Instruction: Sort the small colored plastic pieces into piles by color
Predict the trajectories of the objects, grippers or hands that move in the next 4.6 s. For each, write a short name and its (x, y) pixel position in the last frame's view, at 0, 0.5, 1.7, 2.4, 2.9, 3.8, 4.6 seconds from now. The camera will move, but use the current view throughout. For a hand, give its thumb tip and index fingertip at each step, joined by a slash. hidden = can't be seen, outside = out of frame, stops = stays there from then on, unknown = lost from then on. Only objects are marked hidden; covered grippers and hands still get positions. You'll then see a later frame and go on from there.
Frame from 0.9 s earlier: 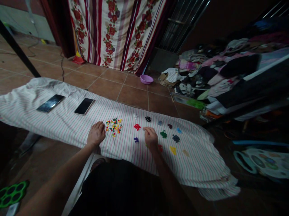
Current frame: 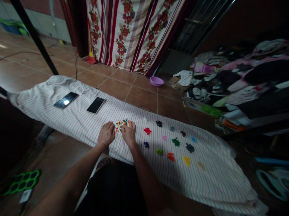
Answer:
small dark brown plastic piece: hidden hidden hidden hidden hidden (120, 122) (136, 123)
right hand: (123, 127)/(120, 127) (123, 126)/(120, 128) (128, 130)/(123, 124) (127, 129)/(120, 123) (120, 124)/(118, 123) (122, 122)/(121, 122) (138, 124)/(137, 124)

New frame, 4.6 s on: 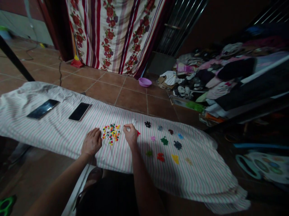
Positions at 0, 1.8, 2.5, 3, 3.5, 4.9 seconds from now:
small dark brown plastic piece: (124, 126) (170, 131) hidden hidden hidden hidden
right hand: (125, 127)/(125, 127) (172, 134)/(168, 132) unknown

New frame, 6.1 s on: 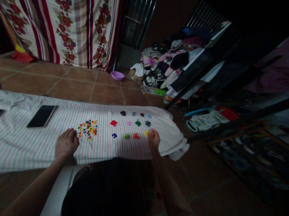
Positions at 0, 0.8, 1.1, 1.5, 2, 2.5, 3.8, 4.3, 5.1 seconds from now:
small tan plastic piece: (150, 130) (157, 133) (156, 132) (156, 132) hidden hidden hidden hidden hidden
small tan plastic piece: hidden hidden hidden hidden hidden hidden (91, 132) (93, 130) (110, 126)
right hand: (151, 133)/(151, 130) (156, 135)/(157, 133) (154, 133)/(155, 132) (155, 132)/(156, 132) (140, 130)/(141, 127) (103, 131)/(99, 130) (91, 133)/(90, 133) (95, 131)/(93, 131) (111, 128)/(108, 127)

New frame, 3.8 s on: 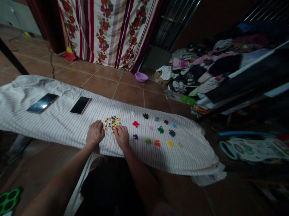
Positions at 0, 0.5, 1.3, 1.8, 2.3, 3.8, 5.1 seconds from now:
small tan plastic piece: (115, 128) (117, 127) (133, 126) (159, 136) (182, 145) (182, 144) hidden
right hand: (115, 129)/(114, 129) (119, 128)/(117, 128) (135, 129)/(131, 127) (161, 138)/(159, 135) (185, 147)/(184, 145) (184, 148)/(181, 143) (179, 143)/(177, 139)

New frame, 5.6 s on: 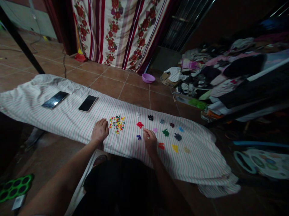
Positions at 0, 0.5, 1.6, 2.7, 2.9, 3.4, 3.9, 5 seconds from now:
small orange plastic piece: hidden hidden (121, 125) (123, 126) (132, 128) (158, 141) (163, 145) hidden
right hand: (145, 132)/(143, 130) (124, 128)/(121, 127) (122, 127)/(121, 126) (125, 129)/(124, 128) (132, 131)/(131, 131) (160, 141)/(158, 140) (164, 146)/(163, 145) (165, 146)/(163, 145)

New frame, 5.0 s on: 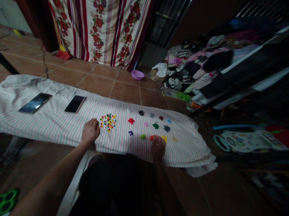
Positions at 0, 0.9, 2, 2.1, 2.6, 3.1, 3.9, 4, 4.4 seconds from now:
small orange plastic piece: hidden hidden (110, 124) (110, 124) (114, 123) (130, 126) (152, 137) stops
right hand: (156, 138)/(153, 137) (121, 129)/(117, 126) (111, 125)/(110, 125) (111, 125)/(110, 124) (115, 126)/(114, 125) (132, 129)/(128, 127) (154, 137)/(152, 136) stops

